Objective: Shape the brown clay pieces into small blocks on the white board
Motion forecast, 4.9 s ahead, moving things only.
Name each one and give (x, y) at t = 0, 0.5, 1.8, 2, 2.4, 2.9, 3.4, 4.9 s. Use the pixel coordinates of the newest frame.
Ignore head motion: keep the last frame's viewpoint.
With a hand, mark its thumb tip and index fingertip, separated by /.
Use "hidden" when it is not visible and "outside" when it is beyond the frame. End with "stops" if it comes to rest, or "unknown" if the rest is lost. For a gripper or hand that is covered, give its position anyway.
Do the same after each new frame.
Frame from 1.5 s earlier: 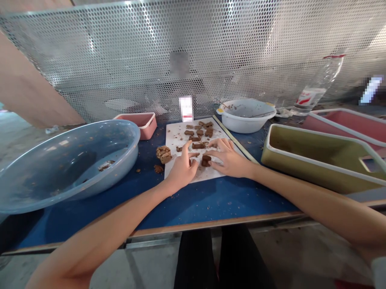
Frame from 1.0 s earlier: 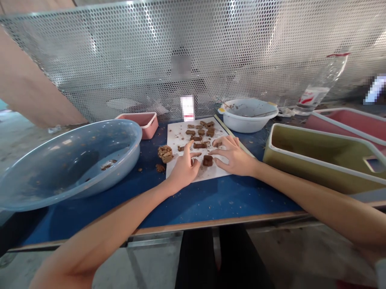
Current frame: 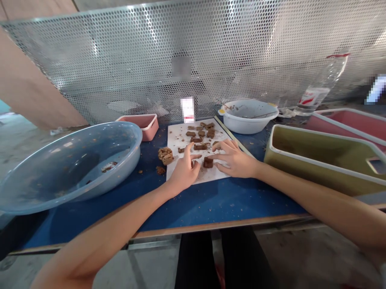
left hand: (199, 163)/(195, 144) (198, 163)/(195, 143) (199, 163)/(196, 144) (199, 164)/(197, 144) (200, 164)/(196, 144) (204, 165)/(198, 141) (207, 169)/(200, 139) (202, 165)/(193, 139)
right hand: (216, 163)/(210, 161) (218, 161)/(211, 160) (218, 161)/(214, 161) (217, 162)/(210, 158) (217, 161)/(213, 160) (211, 168)/(213, 160) (211, 167)/(212, 159) (210, 162)/(209, 150)

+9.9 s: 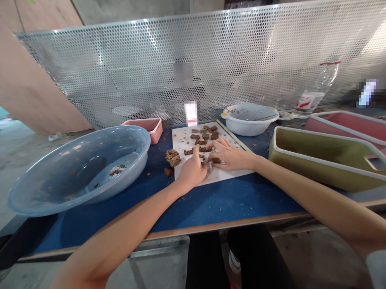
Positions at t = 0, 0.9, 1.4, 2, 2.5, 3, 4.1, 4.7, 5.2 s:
left hand: (204, 164)/(198, 145) (205, 164)/(198, 145) (207, 169)/(209, 165) (211, 172)/(212, 171) (206, 168)/(209, 168) (204, 165)/(209, 156) stops
right hand: (213, 163)/(210, 162) (219, 165)/(211, 164) (229, 163)/(214, 156) (230, 170)/(216, 164) (230, 168)/(216, 165) (230, 166)/(218, 164) (230, 162)/(218, 163) (227, 159)/(215, 156) (223, 161)/(216, 159)

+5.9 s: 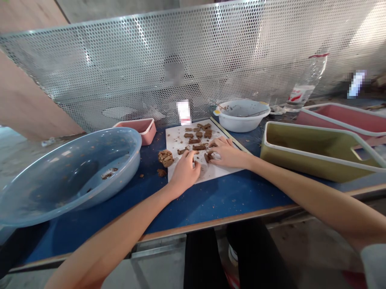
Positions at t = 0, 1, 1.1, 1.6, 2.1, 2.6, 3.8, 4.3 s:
left hand: (195, 162)/(199, 154) (195, 162)/(198, 154) (195, 162)/(199, 154) (195, 162)/(199, 154) (203, 162)/(199, 147) (206, 162)/(201, 143) (205, 160)/(201, 143) (196, 157)/(196, 144)
right hand: (208, 161)/(209, 157) (206, 161)/(212, 159) (207, 161)/(212, 159) (205, 160)/(212, 157) (207, 161)/(208, 152) (206, 161)/(207, 156) (208, 158)/(206, 151) (206, 161)/(204, 147)

